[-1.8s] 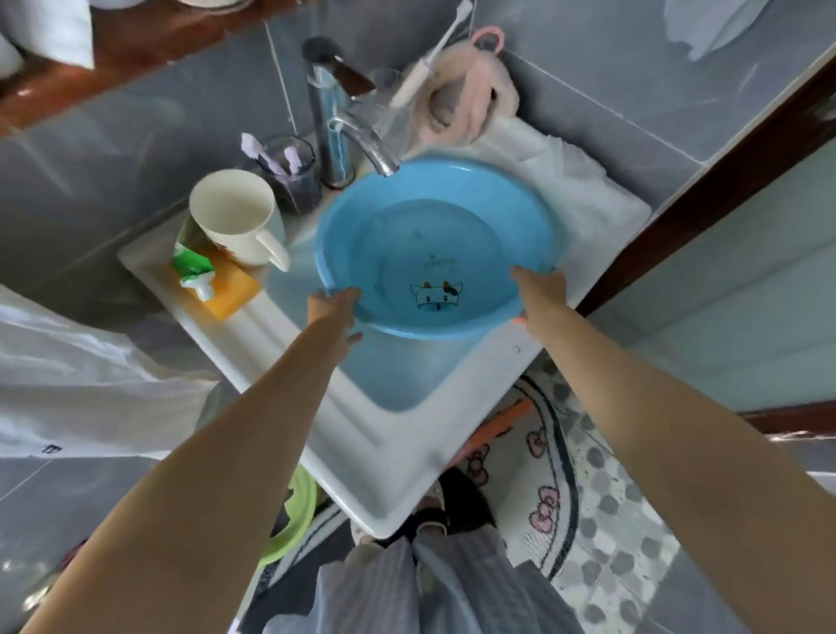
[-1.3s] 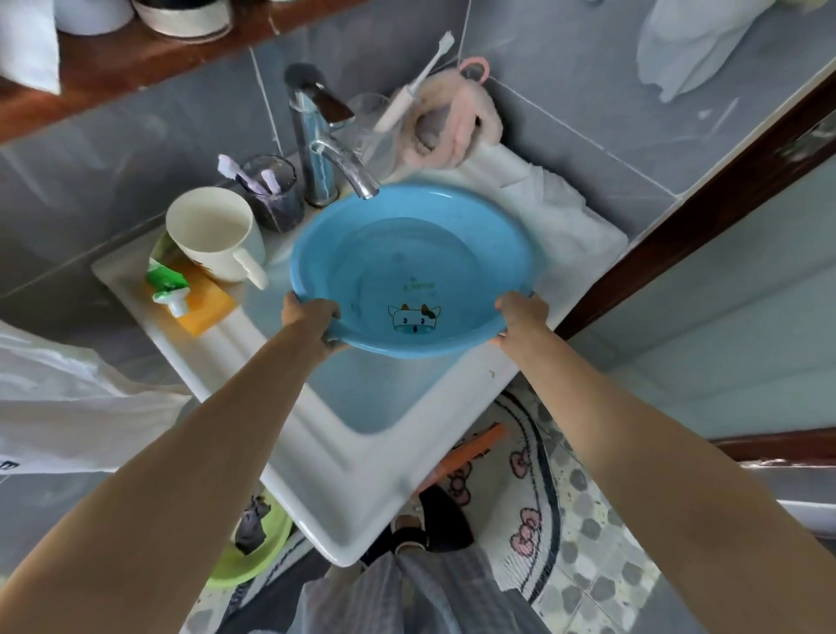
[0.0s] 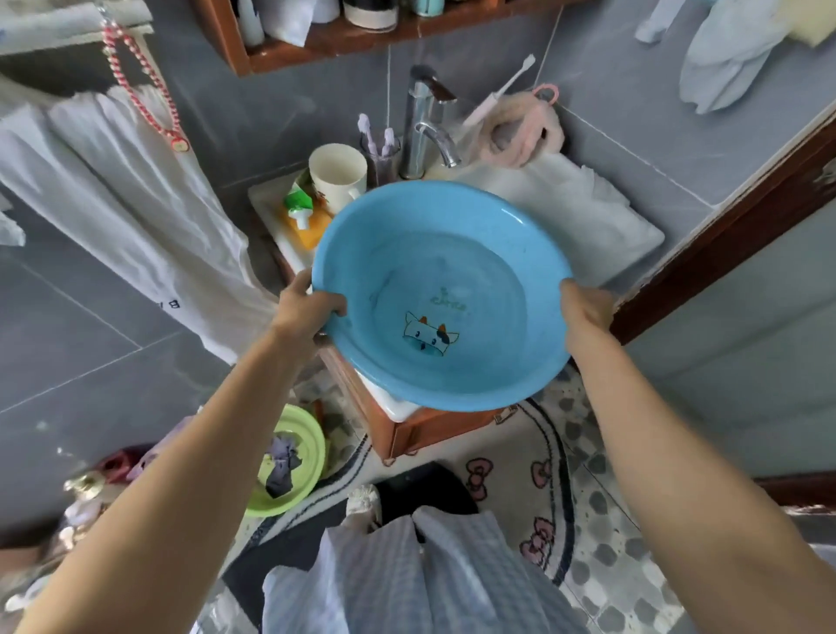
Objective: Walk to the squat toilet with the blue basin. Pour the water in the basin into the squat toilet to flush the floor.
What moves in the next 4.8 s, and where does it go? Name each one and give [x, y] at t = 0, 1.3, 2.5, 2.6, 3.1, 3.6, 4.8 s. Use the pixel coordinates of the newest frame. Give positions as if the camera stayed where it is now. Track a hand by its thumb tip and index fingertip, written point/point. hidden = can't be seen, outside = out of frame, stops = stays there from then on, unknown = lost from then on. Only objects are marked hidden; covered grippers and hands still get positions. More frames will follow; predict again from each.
blue plastic basin: [444, 295] outside outside outside outside outside outside
left hand: [342, 310]/[340, 272] outside outside outside outside outside outside
right hand: [566, 288]/[564, 293] [47, 544]/[50, 578] outside outside outside outside [24, 630]/outside

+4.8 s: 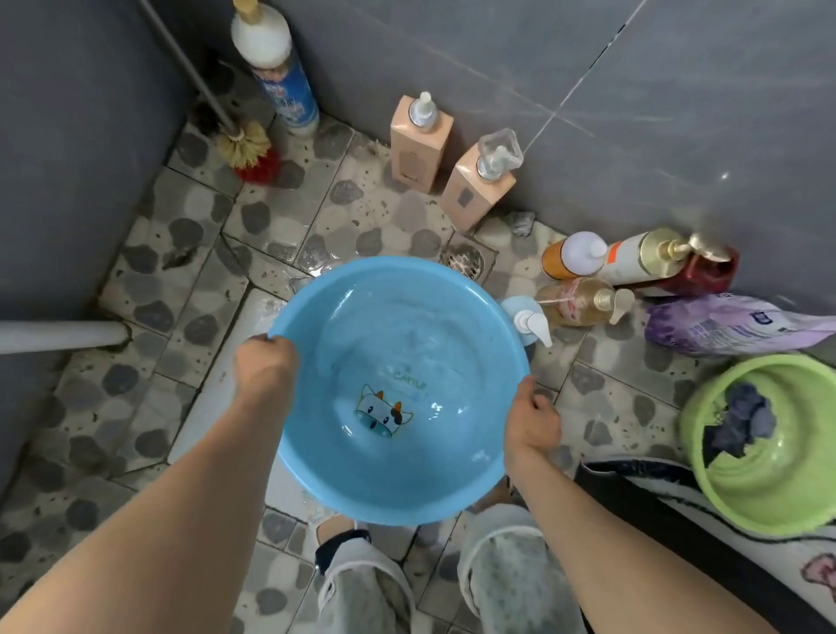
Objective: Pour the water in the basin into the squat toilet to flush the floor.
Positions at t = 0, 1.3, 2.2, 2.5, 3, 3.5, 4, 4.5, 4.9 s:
blue plastic basin: [398, 390] [396, 358] [539, 380] [620, 391] [625, 377] [627, 379] [643, 364] [650, 357] [640, 350]
left hand: [271, 344]/[274, 342] [279, 305]/[274, 290] [371, 381]/[368, 379] [442, 408]/[433, 406] [453, 410]/[446, 411] [452, 413]/[444, 416] [458, 393]/[456, 399] [463, 388]/[464, 400] [453, 383]/[458, 394]
right hand: [534, 376]/[517, 398] [527, 357]/[507, 381] [711, 298]/[687, 346] [801, 286]/[780, 319] [786, 258]/[767, 302] [798, 251]/[785, 298] [811, 240]/[801, 294] [815, 232]/[810, 281] [803, 227]/[819, 264]

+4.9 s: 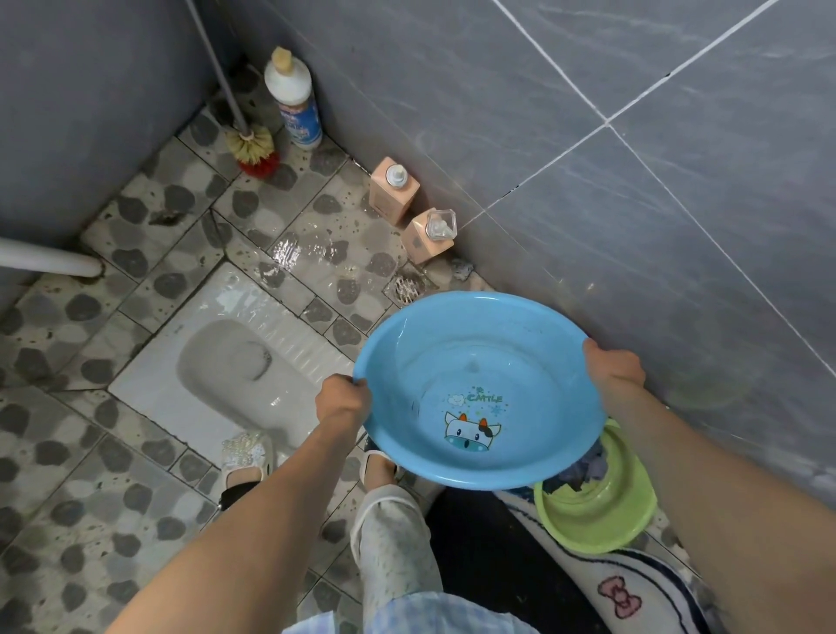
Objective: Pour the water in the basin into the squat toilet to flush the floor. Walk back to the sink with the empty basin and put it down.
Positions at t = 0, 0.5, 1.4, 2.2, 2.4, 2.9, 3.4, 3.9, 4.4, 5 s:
blue plastic basin: [479, 390] [479, 379] [469, 359] [452, 343] [446, 342] [431, 337] [401, 319] [374, 398] outside outside
left hand: [355, 381]/[359, 390] [352, 377]/[363, 386] [342, 360]/[351, 353] [330, 290]/[333, 298] [322, 278]/[322, 291] [306, 268]/[305, 282] [261, 300]/[257, 288] [145, 315]/[118, 302] outside outside
right hand: [589, 339]/[600, 363] [585, 330]/[603, 351] [574, 307]/[577, 317] [561, 310]/[563, 306] [560, 307]/[564, 302] [546, 312]/[543, 305] [528, 310]/[524, 322] [554, 471]/[538, 450] outside outside

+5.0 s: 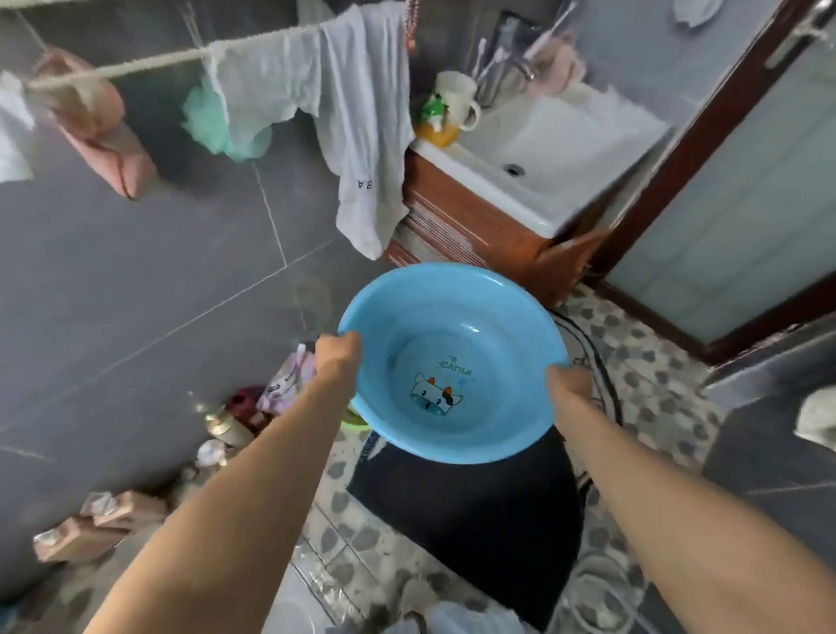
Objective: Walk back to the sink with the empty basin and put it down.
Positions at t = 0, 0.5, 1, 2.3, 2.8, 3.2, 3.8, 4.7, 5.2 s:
blue plastic basin: [453, 362] [541, 239] [566, 161] [559, 112] [549, 122] [548, 122] [544, 133] [544, 128] [544, 125]
left hand: [357, 341]/[351, 344] [456, 194]/[449, 190] [502, 109]/[496, 120] [510, 112]/[509, 108] [513, 126]/[510, 123] [512, 115]/[508, 104] [504, 127]/[497, 102] [517, 124]/[514, 108] [546, 160]/[536, 167]
right hand: [552, 373]/[553, 373] [636, 271]/[634, 273] [647, 186]/[646, 198] [597, 137]/[599, 148] [574, 159]/[580, 162] [593, 151]/[626, 137] [599, 156]/[621, 138] [602, 150]/[621, 131] [596, 163]/[611, 145]

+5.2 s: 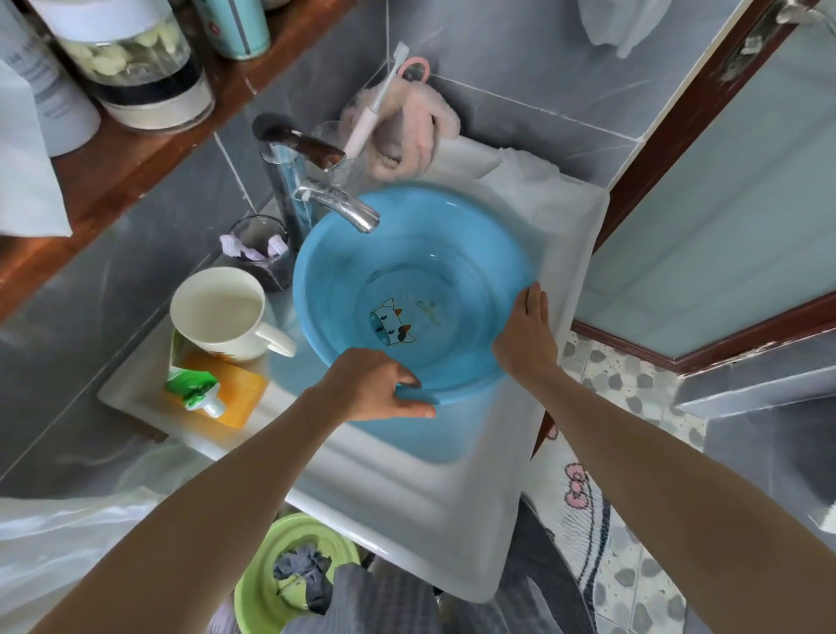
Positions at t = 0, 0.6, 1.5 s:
left hand: [435, 410]/[423, 384] [444, 401]/[432, 384] [371, 324]/[326, 279]
right hand: [516, 334]/[531, 287] [524, 319]/[535, 271] [516, 320]/[532, 268]

